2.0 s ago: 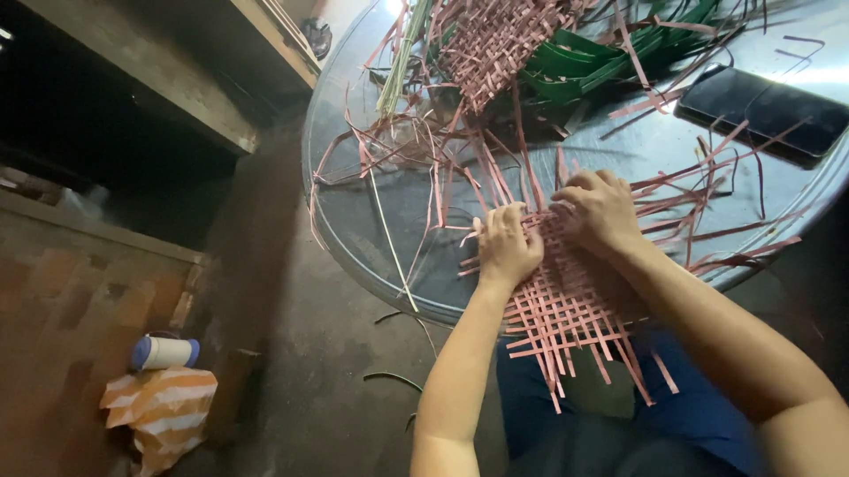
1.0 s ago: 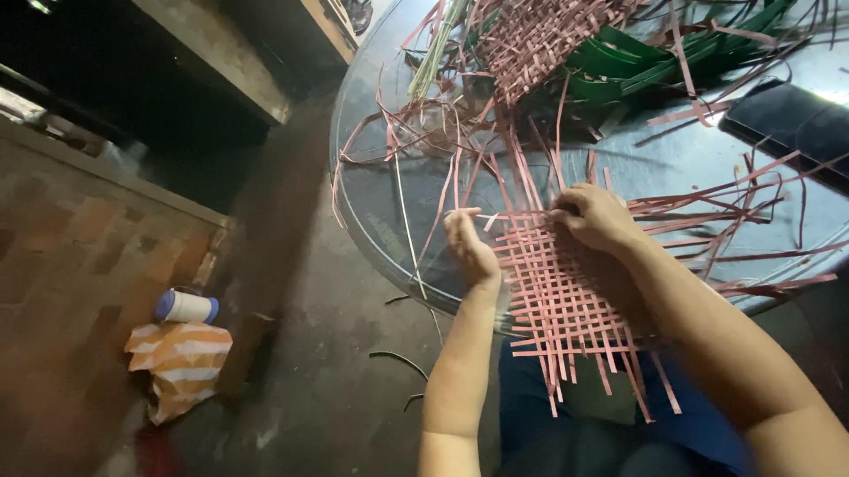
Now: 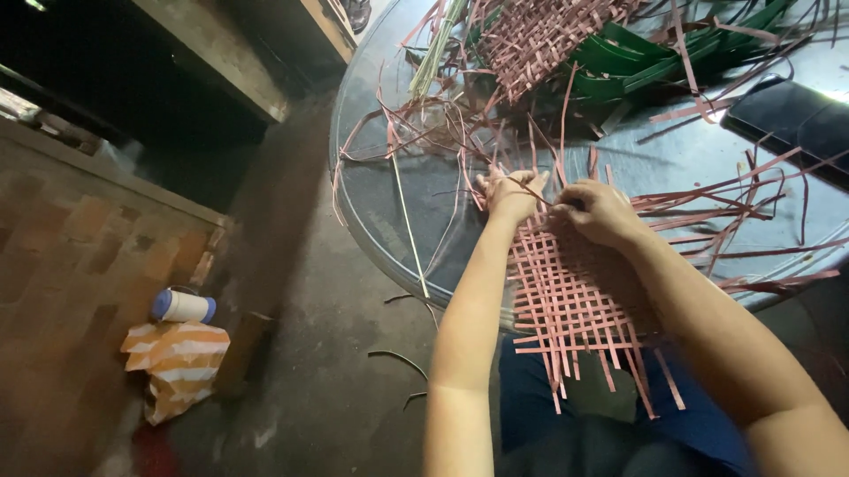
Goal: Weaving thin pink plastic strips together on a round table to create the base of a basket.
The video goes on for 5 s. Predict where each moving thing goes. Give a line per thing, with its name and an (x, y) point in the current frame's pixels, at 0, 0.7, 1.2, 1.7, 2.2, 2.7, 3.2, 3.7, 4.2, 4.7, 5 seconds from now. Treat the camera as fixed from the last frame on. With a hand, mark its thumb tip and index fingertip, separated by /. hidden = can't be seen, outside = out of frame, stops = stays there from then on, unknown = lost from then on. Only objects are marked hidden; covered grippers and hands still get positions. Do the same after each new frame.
left hand: (548, 178)/(536, 177) (539, 213)/(534, 213) (526, 219)/(524, 205) (536, 227)/(533, 217) (534, 228)/(532, 220) (529, 235)/(532, 219) (483, 233)/(485, 226) (519, 180)/(523, 178) (518, 176)/(530, 169) (532, 225)/(532, 217) (522, 220)/(528, 210)
right hand: (560, 207)/(556, 207) (559, 204)/(557, 203) (556, 211)/(553, 207) (555, 216)/(551, 209) (555, 218)/(555, 213) (548, 231)/(543, 221) (547, 221)/(545, 213) (549, 219)/(551, 212) (549, 216)/(552, 211) (547, 210)/(548, 210) (550, 215)/(545, 211)

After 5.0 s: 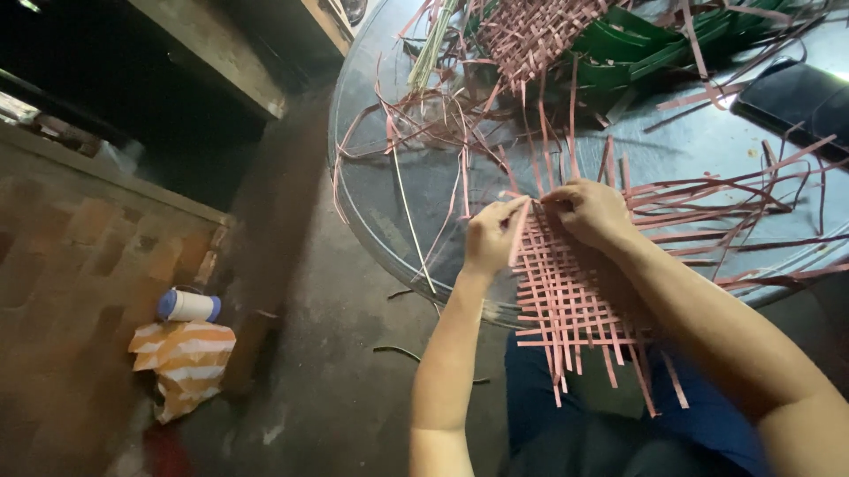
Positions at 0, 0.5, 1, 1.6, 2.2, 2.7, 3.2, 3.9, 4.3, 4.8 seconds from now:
left hand: (525, 214)/(531, 204) (510, 217)/(511, 210) (526, 224)/(521, 212) (523, 254)/(514, 253) (544, 278)/(524, 263) (544, 278)/(527, 263) (555, 302)/(523, 279) (572, 314)/(535, 295) (571, 310)/(541, 294) (501, 237)/(500, 231)
right hand: (554, 208)/(548, 204) (554, 210)/(544, 203) (551, 212)/(544, 206) (552, 214)/(546, 206) (532, 241)/(524, 220) (533, 247)/(523, 225) (532, 247)/(522, 226) (536, 247)/(531, 225) (535, 250)/(529, 223) (545, 215)/(537, 204)

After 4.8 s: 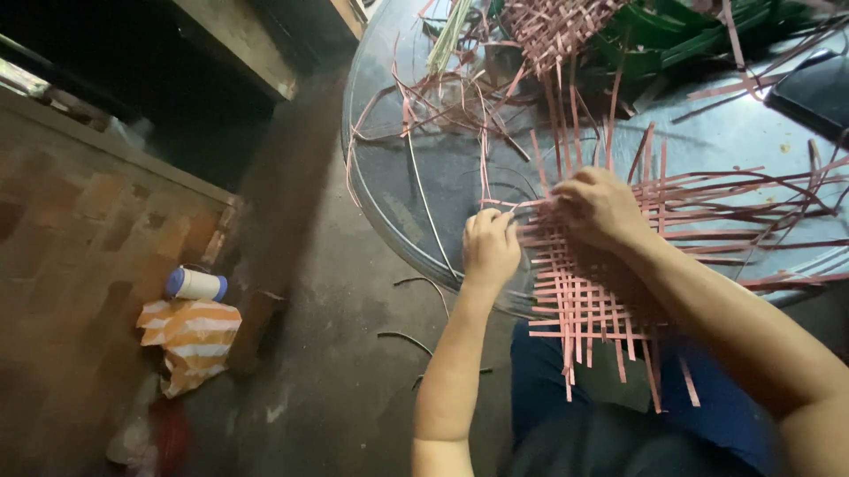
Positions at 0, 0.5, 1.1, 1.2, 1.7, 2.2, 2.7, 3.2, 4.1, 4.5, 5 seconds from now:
loose pink plastic strip: (484, 172) (495, 160) (494, 165) (493, 165) (502, 166) (498, 170) (510, 164) (510, 168) (517, 169) (524, 160) (513, 177)
left hand: (514, 225)/(513, 219) (525, 200)/(529, 196) (538, 205)/(537, 185) (541, 204)/(531, 181) (535, 204)/(528, 174) (539, 205)/(539, 191) (537, 207)/(537, 196) (538, 210)/(535, 200) (546, 207)/(534, 204) (530, 193)/(532, 193) (549, 207)/(542, 197)

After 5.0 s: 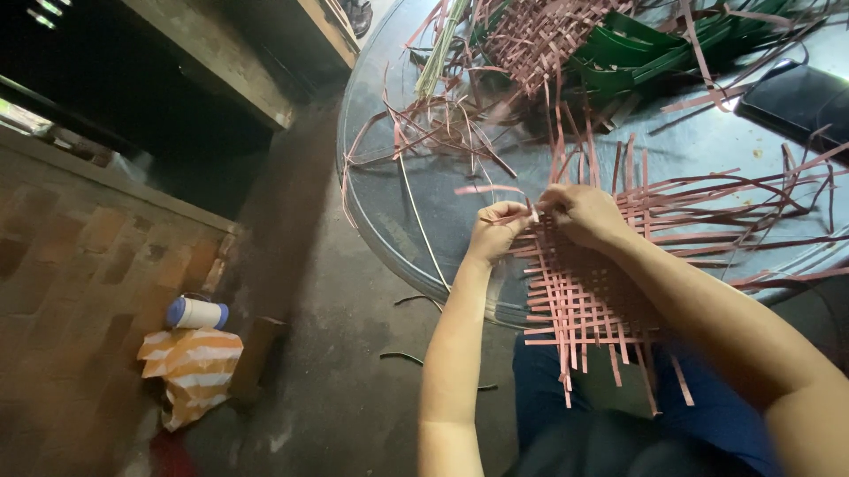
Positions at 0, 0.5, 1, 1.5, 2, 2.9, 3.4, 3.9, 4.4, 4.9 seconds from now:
loose pink plastic strip: (490, 189) (519, 254) (495, 257) (437, 218) (353, 266) hidden hidden hidden hidden hidden
left hand: (537, 219)/(531, 210) (532, 215)/(525, 208) (515, 216)/(509, 200) (458, 187)/(457, 190) (425, 172)/(416, 177) (557, 242)/(540, 208) (569, 240)/(563, 210) (577, 220)/(576, 195) (582, 213)/(574, 207) (584, 218)/(574, 212)
right hand: (543, 205)/(542, 202) (545, 211)/(544, 209) (544, 214)/(540, 211) (545, 215)/(540, 209) (544, 214)/(538, 207) (549, 213)/(542, 200) (589, 237)/(604, 194) (589, 230)/(605, 191) (590, 229)/(606, 195) (592, 231)/(609, 199)

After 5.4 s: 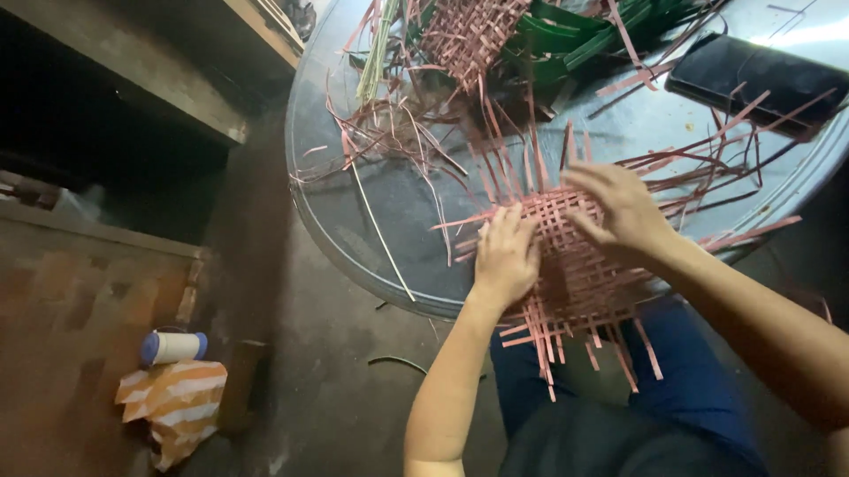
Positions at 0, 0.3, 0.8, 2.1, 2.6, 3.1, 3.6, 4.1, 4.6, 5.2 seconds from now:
pink woven basket base: (557, 257) (553, 260) (553, 265) (563, 263) (562, 245) (553, 240) (557, 240) (559, 244) (541, 265) (548, 257)
left hand: (538, 242)/(536, 218) (550, 258)/(533, 217) (515, 340)/(523, 299) (539, 339)/(539, 299) (532, 265)/(529, 272) (534, 249)/(492, 233) (582, 263)/(564, 224) (555, 333)/(533, 333) (561, 392)/(543, 395) (573, 304)/(571, 269)
right hand: (564, 213)/(555, 175) (553, 278)/(552, 218) (653, 312)/(602, 294) (628, 302)/(601, 293) (599, 235)/(609, 255) (572, 227)/(592, 228) (583, 225)/(604, 231) (609, 255)/(606, 257) (582, 297)/(581, 294) (601, 315)/(586, 288)

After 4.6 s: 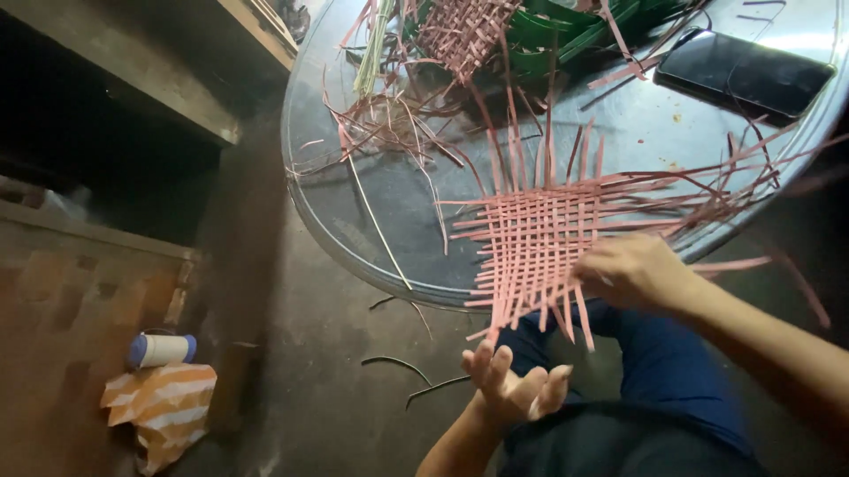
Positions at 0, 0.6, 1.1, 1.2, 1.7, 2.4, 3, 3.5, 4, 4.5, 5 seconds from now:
pink woven basket base: (539, 248) (545, 240) (544, 240) (544, 240) (544, 238) (541, 243) (541, 242) (539, 243) (538, 242) (529, 233) (539, 239)
left hand: (560, 367)/(543, 369) (570, 285)/(567, 253) (578, 331)/(566, 253) (566, 334)/(564, 254) (548, 329)/(563, 252) (513, 346)/(528, 290) (512, 329)/(527, 305) (510, 323)/(521, 304) (511, 313)/(521, 302) (529, 303)/(538, 282) (558, 306)/(558, 277)
right hand: (578, 278)/(578, 275) (597, 296)/(582, 269) (630, 283)/(620, 270) (626, 283)/(618, 269) (623, 272)/(618, 263) (627, 271)/(623, 265) (615, 284)/(604, 271) (611, 285)/(602, 272) (602, 299)/(571, 266) (590, 287)/(566, 260) (620, 277)/(611, 263)

